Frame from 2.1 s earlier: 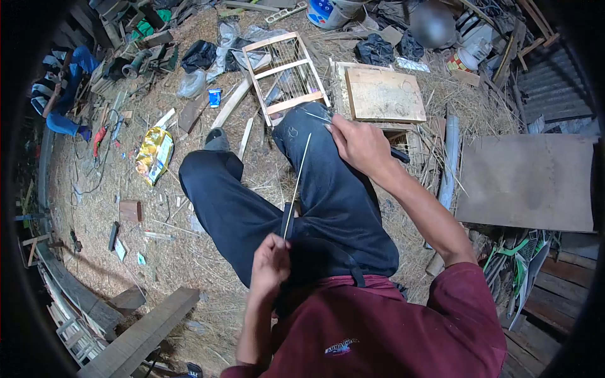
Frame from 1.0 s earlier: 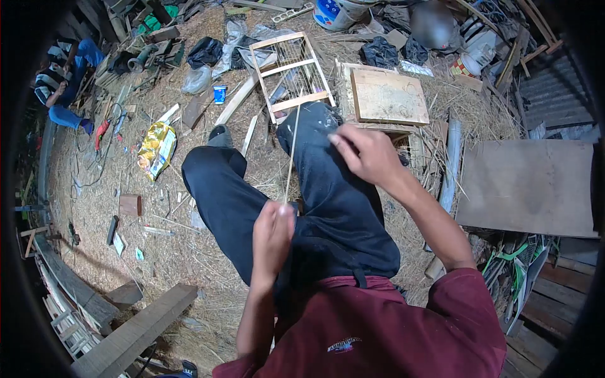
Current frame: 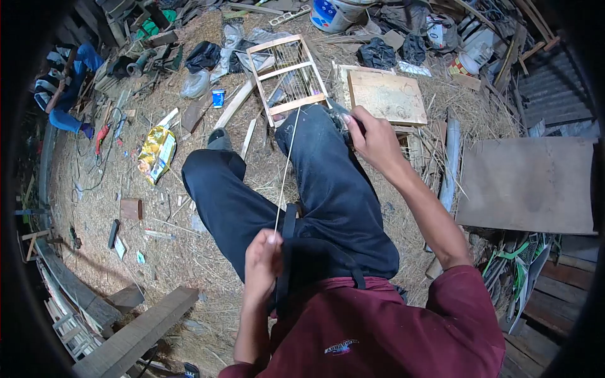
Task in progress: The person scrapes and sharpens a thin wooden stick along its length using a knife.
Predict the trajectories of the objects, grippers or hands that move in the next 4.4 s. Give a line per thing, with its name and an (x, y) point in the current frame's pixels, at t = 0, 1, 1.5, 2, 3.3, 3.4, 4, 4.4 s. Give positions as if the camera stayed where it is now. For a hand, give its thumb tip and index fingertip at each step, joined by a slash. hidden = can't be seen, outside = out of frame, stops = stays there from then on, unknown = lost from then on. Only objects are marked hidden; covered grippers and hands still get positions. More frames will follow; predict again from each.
thin wooden stick: (287, 168) (309, 155) (306, 161) (306, 162) (308, 149) (309, 148) (307, 153) (306, 153)
knife with black handle: (344, 113) (327, 149) (332, 136) (331, 130) (328, 138) (332, 128) (331, 131) (328, 137)
left hand: (274, 234)/(280, 243) (292, 208)/(297, 214) (286, 219)/(291, 226) (285, 218)/(291, 226) (286, 202)/(291, 208) (288, 200)/(294, 207) (282, 204)/(287, 211) (281, 206)/(286, 213)
right hand: (346, 120)/(351, 121) (324, 149)/(334, 145) (327, 143)/(338, 141) (328, 135)/(339, 133) (332, 144)/(338, 140) (335, 133)/(340, 130) (333, 139)/(340, 138) (332, 141)/(341, 143)

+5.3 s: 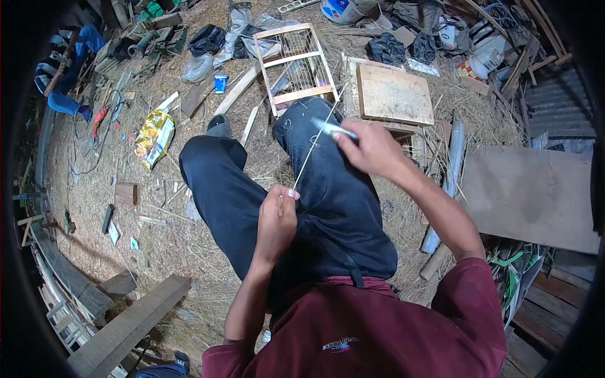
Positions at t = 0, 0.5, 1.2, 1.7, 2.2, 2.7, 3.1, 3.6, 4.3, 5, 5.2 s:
thin wooden stick: (315, 143) (315, 140) (319, 132) (323, 125) (322, 125) (323, 123) (317, 136) (307, 140) (262, 205) (312, 160) (290, 200)
knife with black handle: (337, 130) (342, 120) (332, 137) (320, 154) (320, 151) (323, 144) (326, 136) (331, 146) (330, 121) (340, 134) (341, 127)
left hand: (291, 190)/(293, 198) (292, 183)/(298, 192) (292, 183)/(295, 190) (299, 175)/(296, 181) (300, 171)/(298, 178) (300, 166)/(298, 172) (293, 193)/(290, 198) (296, 178)/(301, 185) (245, 268)/(249, 278) (291, 221)/(297, 229) (265, 264)/(269, 274)
right hand: (339, 138)/(347, 139) (342, 128)/(347, 129) (335, 142)/(343, 144) (326, 156)/(335, 156) (326, 156)/(334, 153) (327, 148)/(336, 146) (330, 142)/(340, 139) (333, 152)/(325, 141) (341, 131)/(334, 116) (348, 145)/(323, 122) (353, 141)/(333, 115)

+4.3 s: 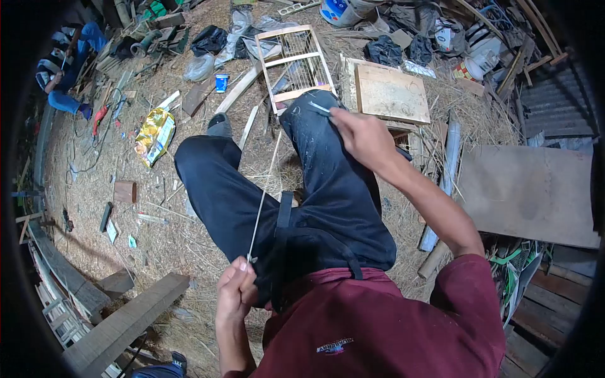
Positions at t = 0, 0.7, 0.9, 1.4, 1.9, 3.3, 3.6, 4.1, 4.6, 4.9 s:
thin wooden stick: (265, 194) (313, 150) (292, 189) (322, 126) (309, 176) (293, 62) (297, 61) (324, 54) (340, 50) (347, 31)
knife with black handle: (331, 113) (340, 126) (341, 120) (343, 135) (347, 120) (318, 29) (327, 21) (372, 20) (389, 18) (384, 16)
left hand: (246, 257)/(250, 267) (293, 209)/(298, 217) (266, 252)/(271, 262) (308, 165)/(312, 170) (276, 243)/(281, 253) (280, 125)/(299, 128) (284, 130)/(297, 131) (279, 133)/(287, 137) (275, 95)/(280, 88) (309, 84)/(315, 82)
right hand: (341, 122)/(335, 108) (347, 136)/(324, 115) (352, 133)/(333, 108) (346, 145)/(320, 127) (355, 129)/(337, 109) (300, 33)/(295, 40) (310, 24)/(303, 29) (363, 9)/(355, 12) (381, 1)/(374, 5) (371, 3)/(364, 8)

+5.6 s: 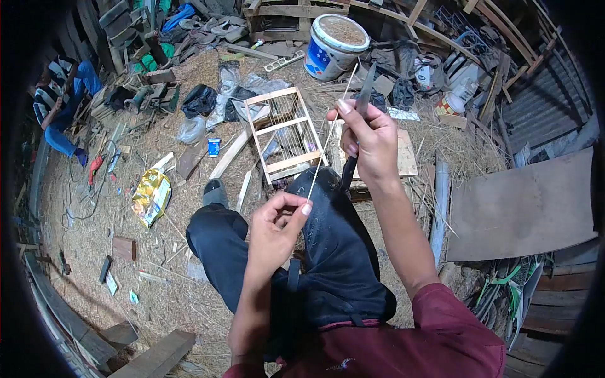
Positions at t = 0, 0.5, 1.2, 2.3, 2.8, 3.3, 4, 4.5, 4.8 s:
thin wooden stick: (330, 133) (316, 190) (316, 205) (311, 219) (295, 221) (317, 201) (303, 214) (313, 212) (300, 245)
knife with black handle: (361, 109) (335, 192) (328, 202) (330, 205) (337, 204) (331, 207) (327, 219) (331, 210) (334, 207)
left hand: (306, 206)/(308, 203) (312, 214)/(311, 218) (303, 253)/(302, 258) (303, 267)/(301, 273) (286, 273)/(290, 280) (311, 242)/(310, 247) (295, 258)/(297, 261) (304, 259)/(306, 263) (286, 295)/(289, 301)
right hand: (346, 105)/(337, 104) (340, 209)/(320, 190) (337, 214)/(320, 195) (339, 215)/(328, 199) (342, 213)/(336, 196) (340, 218)/(330, 202) (337, 229)/(325, 213) (342, 219)/(329, 203) (342, 215)/(333, 197)

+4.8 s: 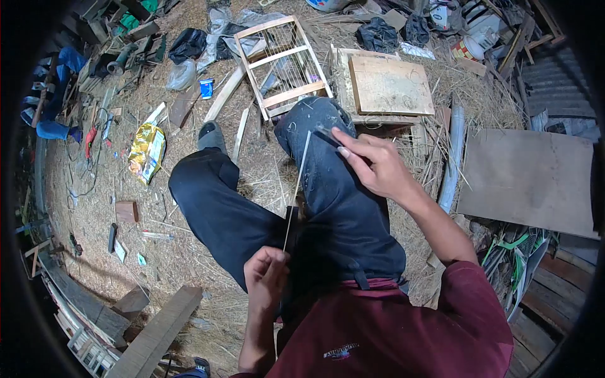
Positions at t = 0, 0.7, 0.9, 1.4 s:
thin wooden stick: (297, 191) (315, 137) (311, 149) (305, 180)
knife with black handle: (337, 145) (325, 150) stops
left hand: (281, 252)/(285, 259) (301, 182)/(307, 185) (296, 199)/(301, 203) (287, 239)/(292, 244)
right hand: (347, 154)/(335, 131) (340, 161)/(314, 142) (341, 160)/(316, 139) (340, 160)/(318, 138)

